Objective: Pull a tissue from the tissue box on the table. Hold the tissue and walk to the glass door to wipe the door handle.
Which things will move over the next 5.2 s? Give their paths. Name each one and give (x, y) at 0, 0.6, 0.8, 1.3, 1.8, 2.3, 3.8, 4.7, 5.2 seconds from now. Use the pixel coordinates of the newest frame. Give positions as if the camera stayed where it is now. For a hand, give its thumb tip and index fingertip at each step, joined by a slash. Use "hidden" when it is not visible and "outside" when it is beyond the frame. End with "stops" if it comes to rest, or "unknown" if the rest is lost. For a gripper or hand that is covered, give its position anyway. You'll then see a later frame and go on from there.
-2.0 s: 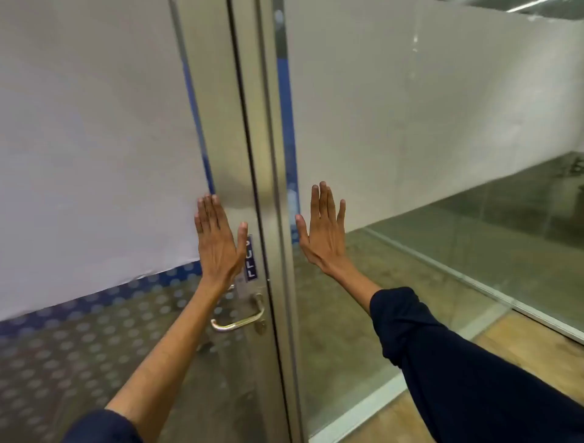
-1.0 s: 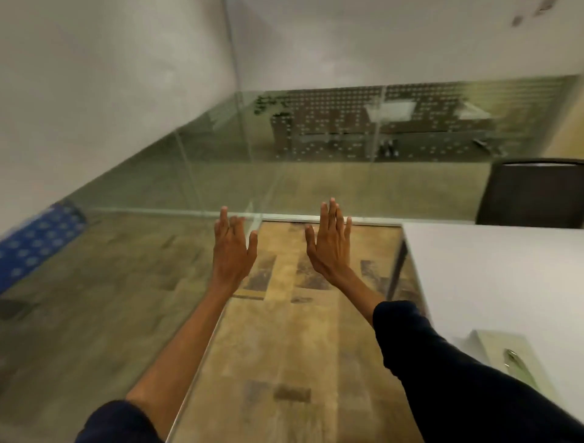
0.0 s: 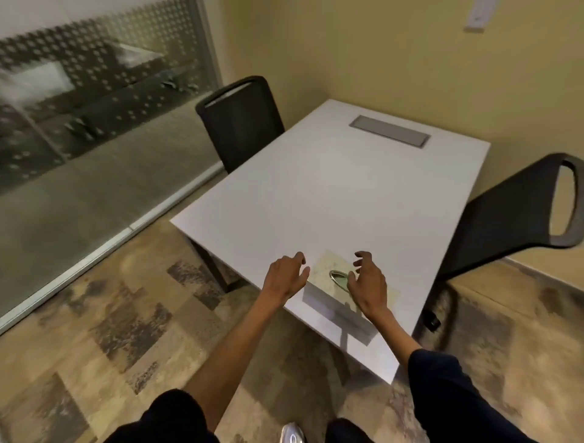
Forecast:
white tissue: hidden hidden hidden hidden hidden hidden (361, 273) (411, 281) (530, 407)
left hand: (307, 265)/(301, 259) (349, 277)/(347, 278) (353, 277)/(350, 277) (348, 280)/(346, 280) (345, 282)/(343, 280) (348, 282)/(346, 280) (356, 280)/(350, 280) (404, 271)/(403, 276) (526, 390)/(524, 388)
right hand: (352, 272)/(358, 256) (361, 284)/(365, 268) (359, 285)/(356, 280) (358, 286)/(355, 290) (358, 289)/(354, 288) (359, 284)/(364, 289) (367, 270)/(366, 271) (427, 289)/(426, 287) (546, 433)/(546, 432)

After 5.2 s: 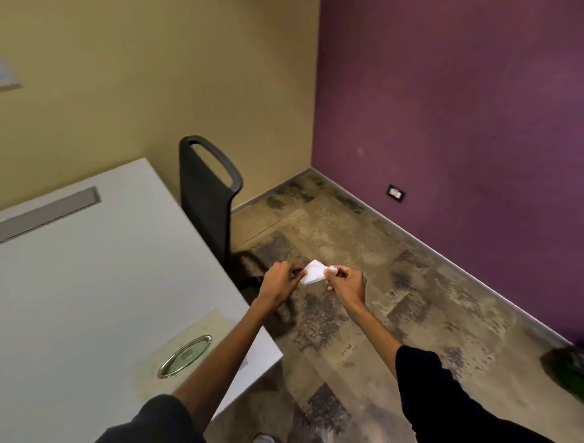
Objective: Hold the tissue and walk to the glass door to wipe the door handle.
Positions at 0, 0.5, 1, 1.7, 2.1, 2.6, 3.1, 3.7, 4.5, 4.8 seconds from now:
white tissue: (315, 272) (460, 296) outside outside hidden hidden hidden hidden hidden hidden
left hand: (306, 269)/(305, 268) (449, 291)/(441, 299) outside outside unknown
right hand: (328, 273)/(328, 273) (476, 303)/(473, 303) outside outside unknown

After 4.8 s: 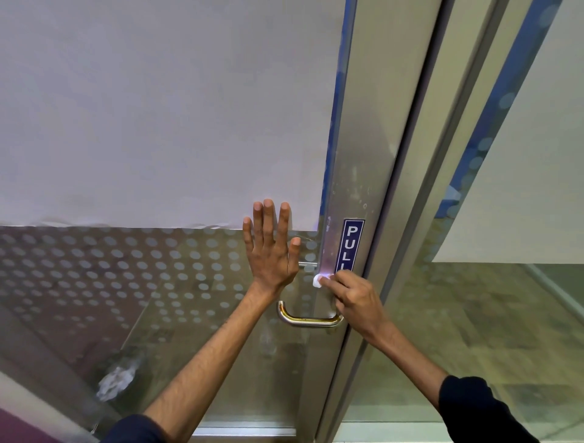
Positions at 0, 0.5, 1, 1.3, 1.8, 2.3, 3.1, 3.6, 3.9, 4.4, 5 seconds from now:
white tissue: (319, 280) (317, 270) (320, 238) (314, 273) (324, 234) (319, 271) (325, 280) (336, 306) (333, 315) (304, 319) (281, 305)
left hand: (290, 231)/(274, 198) (290, 231)/(274, 198) (290, 231)/(275, 199) (290, 231)/(274, 199) (288, 229)/(273, 199) (287, 229)/(271, 200) (284, 231)/(271, 200) (277, 228)/(264, 199) stops
right hand: (340, 295)/(324, 279) (337, 280)/(322, 263) (336, 245)/(326, 231) (330, 273)/(320, 264) (344, 232)/(334, 223) (336, 280)/(325, 267) (333, 281)/(327, 272) (342, 305)/(333, 297) (339, 311)/(327, 306) (302, 315)/(303, 313) (276, 306)/(283, 308)

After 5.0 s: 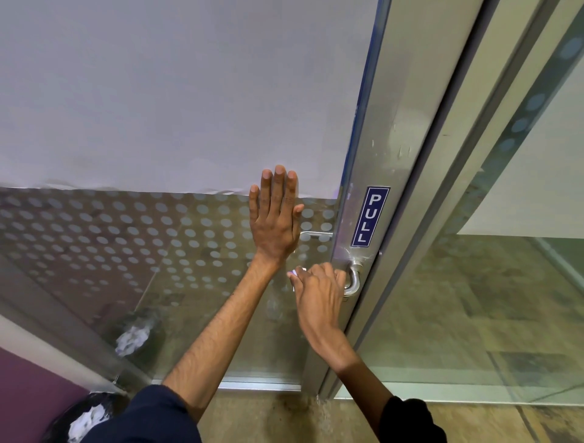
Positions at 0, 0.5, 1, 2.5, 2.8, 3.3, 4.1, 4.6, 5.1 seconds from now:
white tissue: (295, 275) (303, 281) (296, 282) (343, 278) (320, 281) (328, 282) (313, 288) (315, 281) (331, 273)
left hand: (292, 199)/(279, 166) (293, 198)/(280, 165) (291, 198)/(278, 165) (290, 197)/(278, 165) (291, 198)/(279, 165) (291, 198)/(277, 166) (291, 198)/(276, 166) (292, 198)/(277, 167) (272, 220)/(279, 191)
right hand: (290, 275)/(297, 277) (314, 295)/(303, 279) (299, 297)/(291, 289) (347, 297)/(341, 275) (327, 303)/(312, 286) (335, 306)/(322, 290) (320, 291)/(310, 282) (322, 301)/(304, 288) (340, 278)/(332, 270)

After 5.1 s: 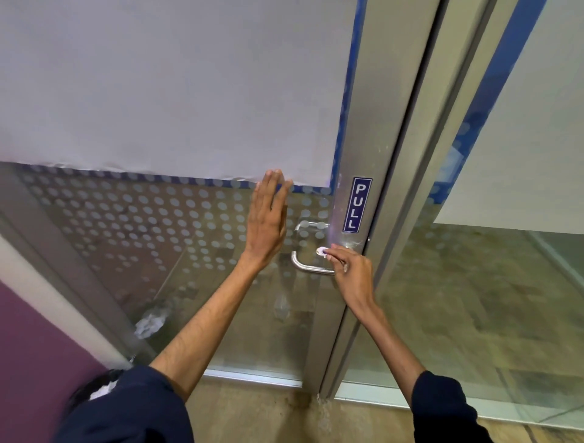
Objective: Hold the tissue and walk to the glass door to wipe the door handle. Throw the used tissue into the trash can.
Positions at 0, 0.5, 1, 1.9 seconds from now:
white tissue: (322, 251) (234, 282) (127, 343) (6, 373)
left hand: (275, 204)/(282, 179) (217, 286)/(219, 273) (105, 349)/(115, 339) outside
right hand: (330, 256)/(324, 249) (244, 281)/(236, 279) (140, 328)/(136, 322) (33, 343)/(28, 341)

